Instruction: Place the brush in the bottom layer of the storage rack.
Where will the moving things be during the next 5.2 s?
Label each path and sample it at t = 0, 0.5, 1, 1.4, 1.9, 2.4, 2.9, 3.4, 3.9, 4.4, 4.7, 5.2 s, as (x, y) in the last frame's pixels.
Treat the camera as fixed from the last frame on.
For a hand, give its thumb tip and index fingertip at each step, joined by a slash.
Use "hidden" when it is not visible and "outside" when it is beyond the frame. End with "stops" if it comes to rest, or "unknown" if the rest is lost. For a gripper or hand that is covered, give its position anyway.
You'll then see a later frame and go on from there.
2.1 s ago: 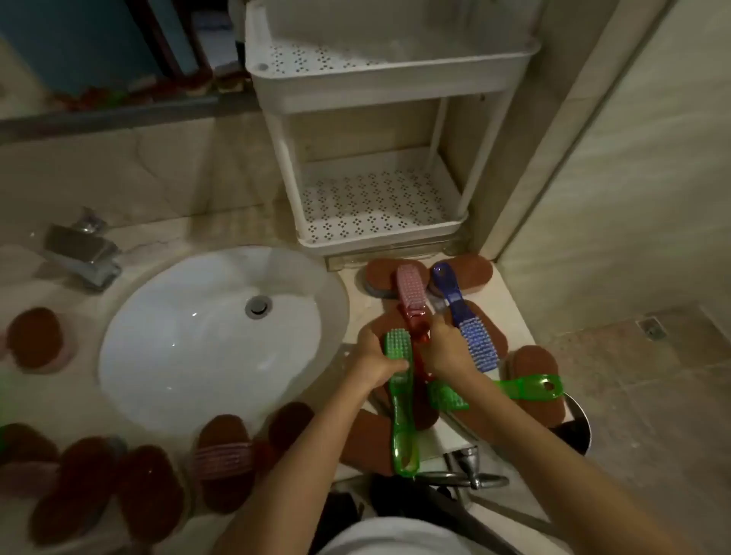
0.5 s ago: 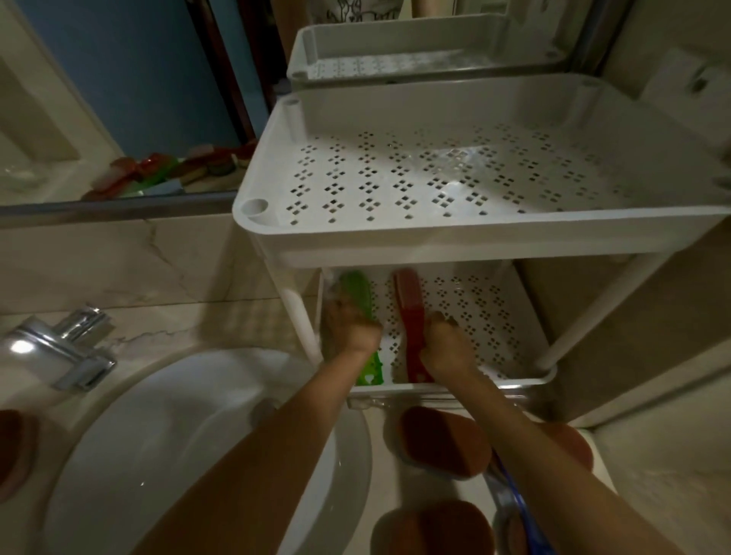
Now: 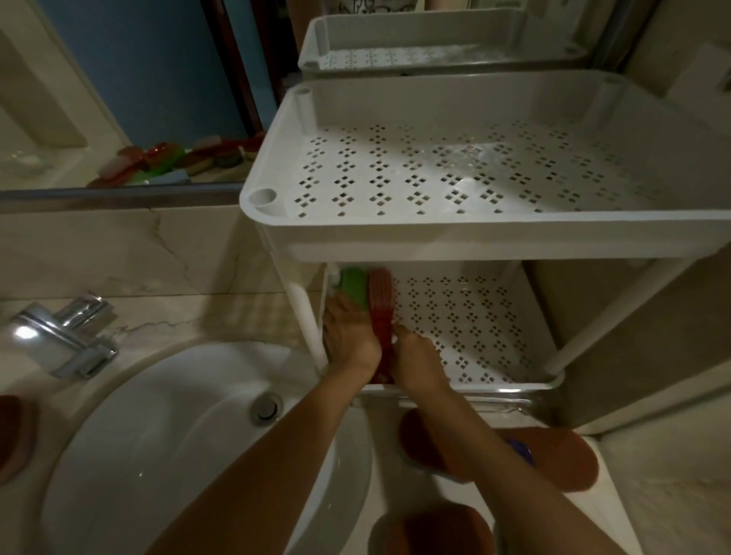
green scrub brush: (353, 304) (351, 307) (350, 319) stops
blue scrub brush: (520, 455) (520, 455) (530, 514) (514, 508) (486, 548) (435, 492) (448, 480) (425, 358) (423, 319) (420, 323) (413, 322) (412, 322)
green scrub brush: outside outside outside outside outside outside outside (527, 456) (461, 327) (452, 324) (441, 323) (441, 322)
left hand: (354, 312)/(327, 288) (360, 322)/(344, 291) (431, 491)/(423, 453) (447, 527)/(447, 471) outside/(444, 549) (393, 543)/outside (412, 527)/outside (404, 383)/(419, 395) (404, 324)/(406, 332) (412, 330)/(405, 339) (405, 326)/(400, 339) (409, 328)/(398, 340)
right hand: (394, 344)/(386, 334) (412, 342)/(411, 317) outside/(576, 547) (533, 537)/(542, 551) outside outside outside (482, 366)/(508, 375) (453, 285)/(452, 287) (462, 310)/(460, 313) (449, 320)/(447, 311) (461, 342)/(459, 324)

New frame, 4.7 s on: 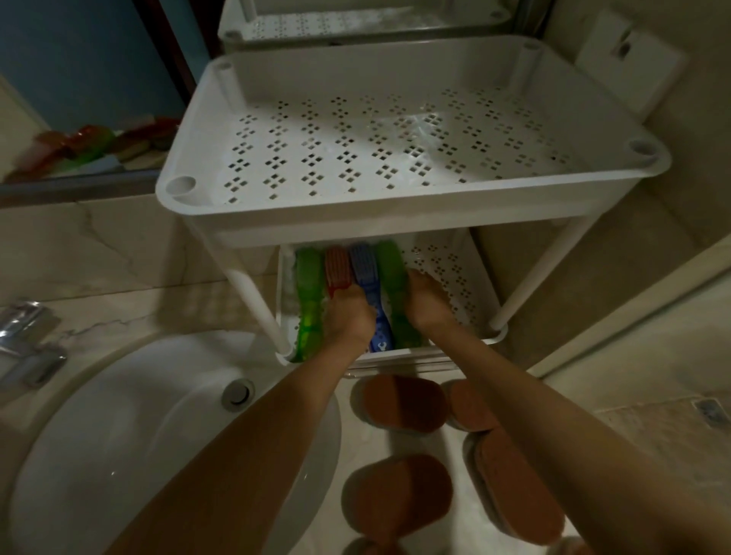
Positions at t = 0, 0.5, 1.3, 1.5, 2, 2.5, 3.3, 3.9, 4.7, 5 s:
red scrub brush: hidden hidden outside outside outside outside (436, 444) (434, 280) (429, 292) (429, 292)
red scrub brush: hidden hidden outside outside outside outside (343, 446) (360, 300) (374, 282) (446, 287)
left hand: (363, 301)/(359, 313) (365, 302)/(356, 315) outside outside outside outside (333, 447)/(332, 416) (352, 296)/(350, 282) (371, 276)/(371, 261) (384, 305)/(403, 291)
right hand: (404, 290)/(403, 282) (415, 310)/(413, 294) outside outside outside outside (420, 452)/(443, 417) (426, 289)/(445, 264) (384, 314)/(386, 320) (459, 313)/(456, 326)

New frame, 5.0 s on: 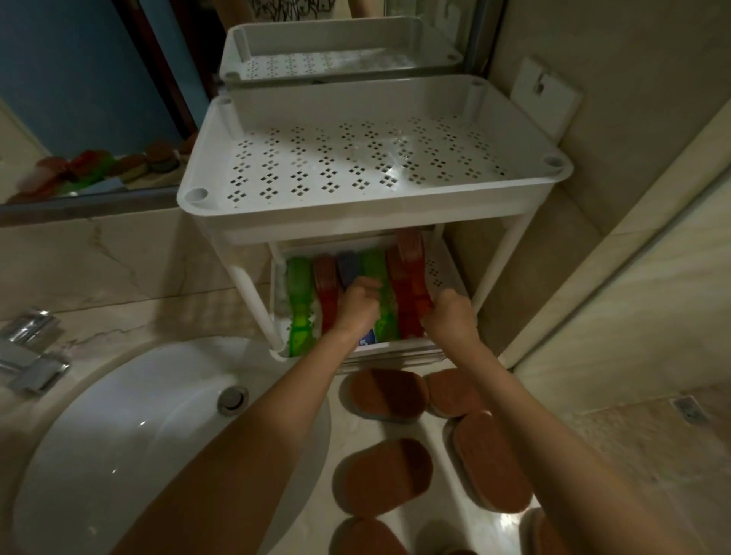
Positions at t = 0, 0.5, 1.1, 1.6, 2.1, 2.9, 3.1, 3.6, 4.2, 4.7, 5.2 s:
red scrub brush: outside outside outside outside outside outside outside outside outside (282, 411) (345, 327)
green scrub brush: outside outside outside outside outside outside outside outside (32, 516) (329, 400) (399, 308)
left hand: (366, 304)/(384, 291) (389, 319)/(408, 322) (385, 323)/(394, 318) (397, 333)/(400, 307) (241, 401)/(257, 380) outside outside outside outside (266, 408)/(258, 419) (336, 326)/(344, 313)
right hand: (432, 308)/(430, 319) (432, 309)/(437, 296) (434, 307)/(431, 293) (439, 311)/(433, 298) (304, 388)/(299, 360) outside outside outside (22, 527)/outside (327, 400)/(326, 417) (403, 316)/(411, 310)

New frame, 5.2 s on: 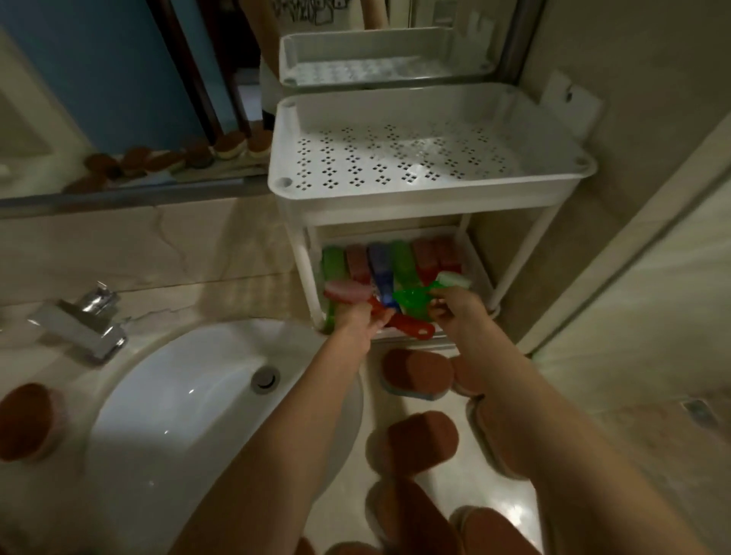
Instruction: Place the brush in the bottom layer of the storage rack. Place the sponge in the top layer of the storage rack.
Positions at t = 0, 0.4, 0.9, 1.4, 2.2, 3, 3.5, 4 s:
brown and blue oval sponge: (416, 443) (416, 443) (416, 443) (416, 443) (413, 444) (386, 451) (406, 327) (458, 95)
brown and pink oval sponge: outside outside outside outside outside outside (285, 393) (350, 98)
left hand: (372, 309)/(380, 297) (366, 310)/(368, 303) (356, 290)/(364, 289) (358, 306)/(356, 303) (332, 394)/(329, 377) outside/(282, 498) (334, 343)/(272, 289) (384, 36)/(333, 16)
right hand: (433, 301)/(442, 295) (428, 284)/(430, 275) (425, 291)/(414, 293) (421, 303)/(420, 292) (420, 462)/(387, 419) (382, 493)/(400, 415) (380, 373)/(447, 281) (436, 86)/(490, 50)

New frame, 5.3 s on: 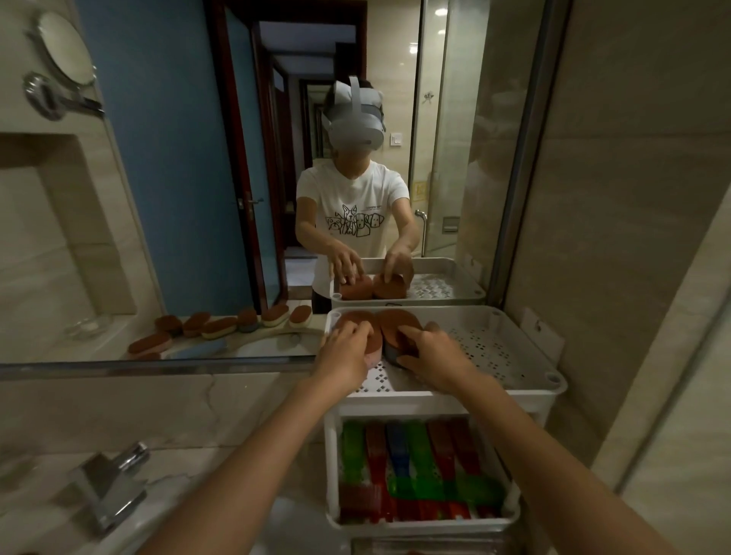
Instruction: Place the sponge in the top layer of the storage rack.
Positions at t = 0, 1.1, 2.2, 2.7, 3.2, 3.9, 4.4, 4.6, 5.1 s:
brown and yellow oval sponge: outside outside outside (368, 519) (467, 326) (452, 337) (457, 343) (457, 343) (451, 331)
brown and yellow oval sponge: hidden hidden outside (292, 499) (395, 335) (400, 305) (446, 301) (477, 292) (488, 321)
left hand: (366, 351)/(373, 327) outside outside (316, 541)/(287, 465) (420, 316)/(388, 290) (417, 283)/(385, 271) (429, 283)/(424, 279) (439, 277)/(432, 272) (454, 354)/(448, 321)
right hand: (396, 354)/(395, 326) outside outside (347, 546)/(380, 480) (445, 325)/(464, 302) (443, 303)/(440, 285) (446, 310)/(457, 285) (468, 311)/(488, 272) (477, 338)/(483, 300)

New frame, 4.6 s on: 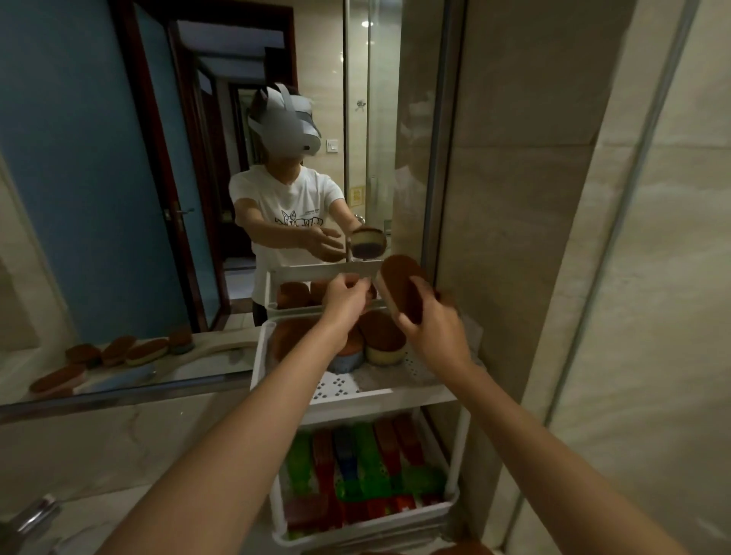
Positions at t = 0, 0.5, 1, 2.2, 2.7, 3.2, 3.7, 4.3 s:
brown and yellow oval sponge: (403, 292) (418, 318) (414, 329) (421, 327) stops
brown and blue oval sponge: outside outside outside outside outside outside outside (268, 516)
brown and blue oval sponge: outside outside outside outside outside outside outside (374, 491)
left hand: (366, 280)/(361, 275) (387, 352)/(381, 321) (387, 351)/(379, 323) (376, 323)/(377, 309) outside/(310, 540) outside outside (263, 543)/(248, 451)
right hand: (395, 310)/(411, 272) (408, 335)/(412, 298) (406, 344)/(407, 308) (412, 332)/(414, 323) (360, 546)/(357, 507) outside outside (368, 535)/(400, 448)

